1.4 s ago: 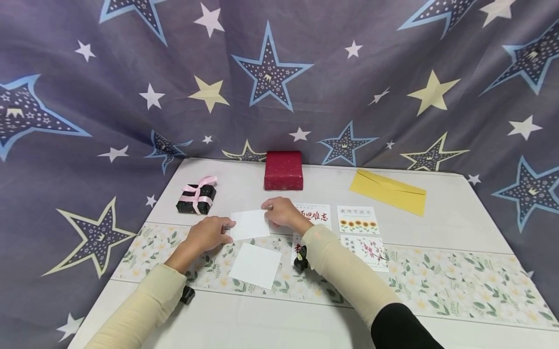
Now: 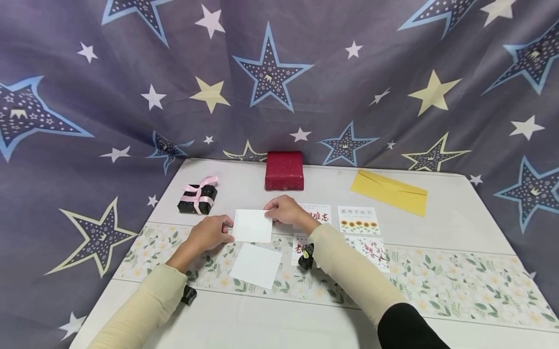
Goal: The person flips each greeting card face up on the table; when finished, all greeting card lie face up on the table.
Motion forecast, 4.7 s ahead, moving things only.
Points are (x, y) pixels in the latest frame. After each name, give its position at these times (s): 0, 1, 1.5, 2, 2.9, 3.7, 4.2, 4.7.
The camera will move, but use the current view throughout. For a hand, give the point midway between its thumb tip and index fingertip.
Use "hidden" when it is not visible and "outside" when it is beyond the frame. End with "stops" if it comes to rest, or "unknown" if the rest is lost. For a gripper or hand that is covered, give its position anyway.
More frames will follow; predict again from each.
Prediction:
white greeting card with pink flowers: (253, 226) (257, 215) (262, 215) (270, 214) stops
left hand: (228, 232) (233, 213) (245, 205) (252, 207) (253, 206) (248, 209) (240, 232) (235, 254)
right hand: (259, 213) (268, 211) (268, 219) (274, 218) (273, 217) (273, 218) (275, 233) (278, 248)

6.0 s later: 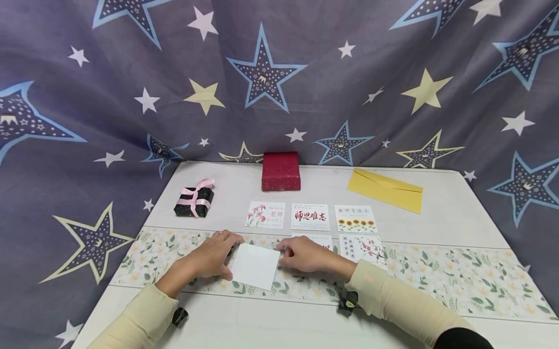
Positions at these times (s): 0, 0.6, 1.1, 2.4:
white greeting card with red calligraphy: (255, 266) (255, 251) (258, 236) (259, 248)
left hand: (234, 257) (233, 249) (235, 233) (244, 239)
right hand: (272, 256) (268, 247) (268, 238) (266, 254)

